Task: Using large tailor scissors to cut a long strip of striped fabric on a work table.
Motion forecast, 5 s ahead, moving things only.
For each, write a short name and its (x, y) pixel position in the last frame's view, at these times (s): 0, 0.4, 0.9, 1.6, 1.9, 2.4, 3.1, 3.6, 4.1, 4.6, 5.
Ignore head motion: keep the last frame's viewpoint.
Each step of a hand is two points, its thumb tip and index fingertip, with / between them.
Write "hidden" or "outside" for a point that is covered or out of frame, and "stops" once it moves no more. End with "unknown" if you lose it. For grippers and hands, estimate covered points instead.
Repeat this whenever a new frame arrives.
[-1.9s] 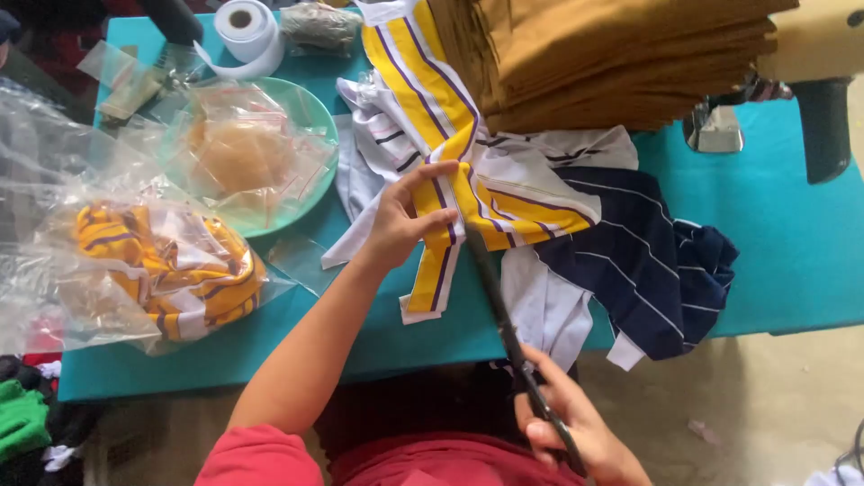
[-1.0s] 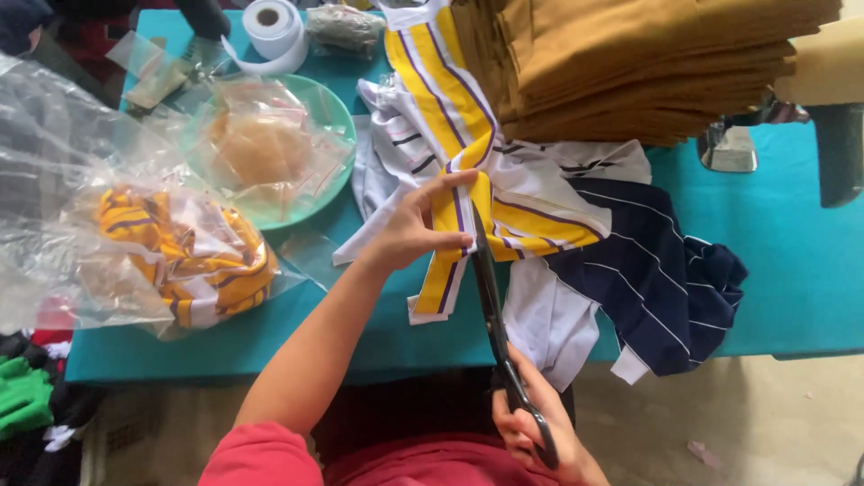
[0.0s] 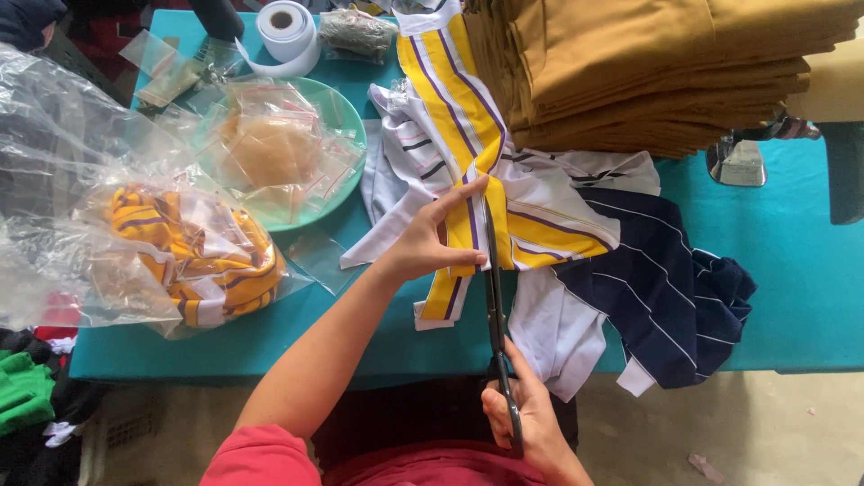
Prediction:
left hand: (482, 258)/(488, 191) (478, 228)/(487, 196) (474, 240)/(483, 194) (481, 255)/(485, 185) (482, 257)/(486, 185) (480, 244)/(487, 187) (480, 246)/(484, 185) (481, 251)/(481, 179) (478, 239)/(483, 183) (476, 239)/(479, 182) (476, 251)/(481, 183)
right hand: (485, 392)/(502, 332) (488, 393)/(500, 337) (485, 396)/(495, 334) (488, 393)/(488, 324) (489, 386)/(490, 323) (476, 378)/(493, 322) (486, 385)/(489, 323) (485, 378)/(489, 320) (475, 377)/(489, 323) (482, 390)/(489, 330) (486, 381)/(491, 319)

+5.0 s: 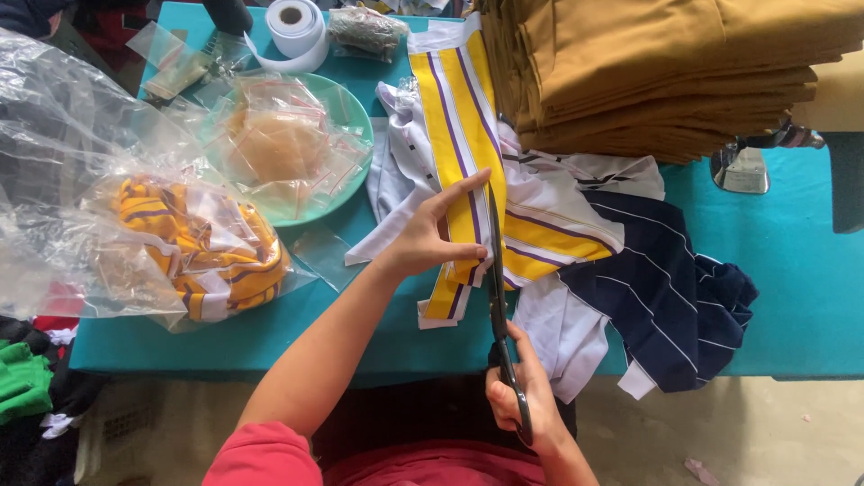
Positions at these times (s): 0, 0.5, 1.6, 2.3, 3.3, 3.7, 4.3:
left hand: (485, 252)/(490, 183) (488, 254)/(493, 185) (488, 254)/(490, 180) (490, 259)/(493, 183) (488, 244)/(492, 185) (486, 250)/(491, 184) (480, 221)/(487, 186)

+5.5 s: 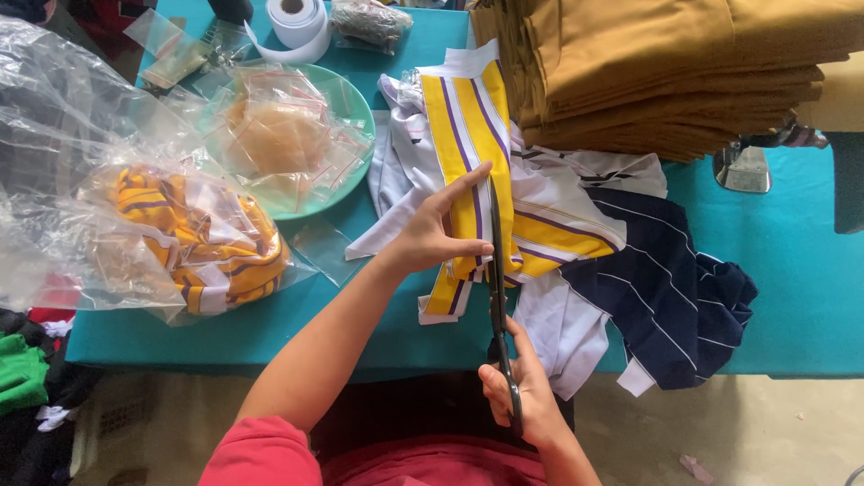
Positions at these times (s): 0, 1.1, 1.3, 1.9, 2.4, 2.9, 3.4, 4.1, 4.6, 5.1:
yellow, white and purple striped fabric strip: (482, 209) (479, 212) (479, 212) (482, 215) (478, 216) (478, 218) (482, 221) (478, 223) stops
left hand: (489, 248)/(492, 176) (485, 245)/(486, 170) (486, 246)/(488, 172) (486, 233)/(492, 176) (488, 231)/(488, 173) (485, 241)/(488, 172) (484, 232)/(493, 179) (486, 241)/(488, 172) (485, 243)/(487, 173) (480, 222)/(484, 174)

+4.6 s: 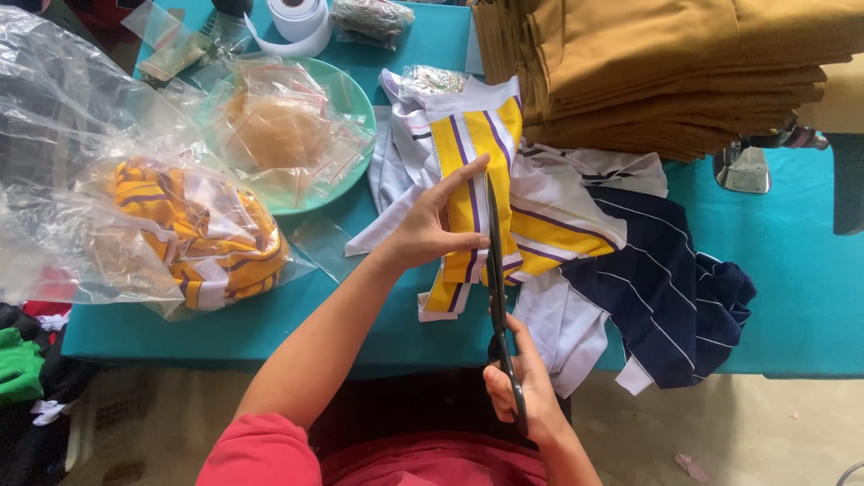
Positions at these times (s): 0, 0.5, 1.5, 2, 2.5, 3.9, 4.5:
left hand: (486, 240)/(489, 170) (482, 219)/(487, 171) (481, 236)/(482, 163) (479, 215)/(489, 174) (483, 234)/(487, 164) (476, 206)/(486, 171) (482, 233)/(485, 161)

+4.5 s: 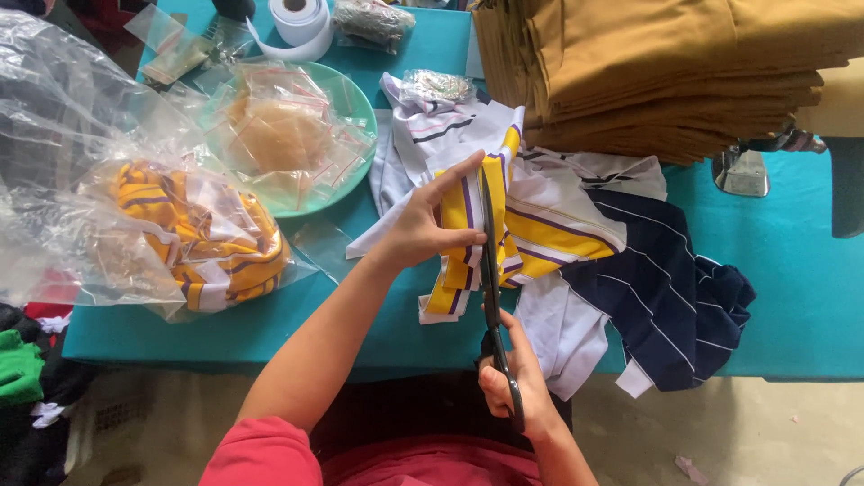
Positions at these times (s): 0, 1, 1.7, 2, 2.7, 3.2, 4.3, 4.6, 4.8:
left hand: (483, 236)/(485, 164) (465, 192)/(476, 160) (476, 233)/(476, 158) (478, 237)/(476, 160) (479, 240)/(478, 159) (468, 204)/(477, 161) (477, 236)/(479, 160) (476, 237)/(479, 161) (475, 226)/(483, 162)

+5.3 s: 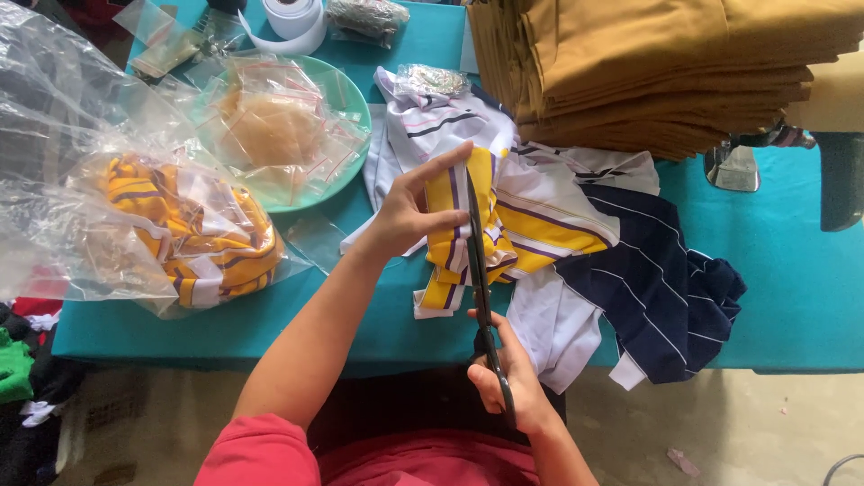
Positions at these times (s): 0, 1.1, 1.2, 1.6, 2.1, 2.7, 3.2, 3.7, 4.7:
left hand: (464, 216)/(471, 154) (471, 229)/(476, 155) (470, 220)/(475, 155) (460, 201)/(472, 160) (478, 230)/(476, 154) (477, 230)/(476, 155) (468, 204)/(477, 158) (468, 222)/(473, 156) (472, 225)/(476, 154)

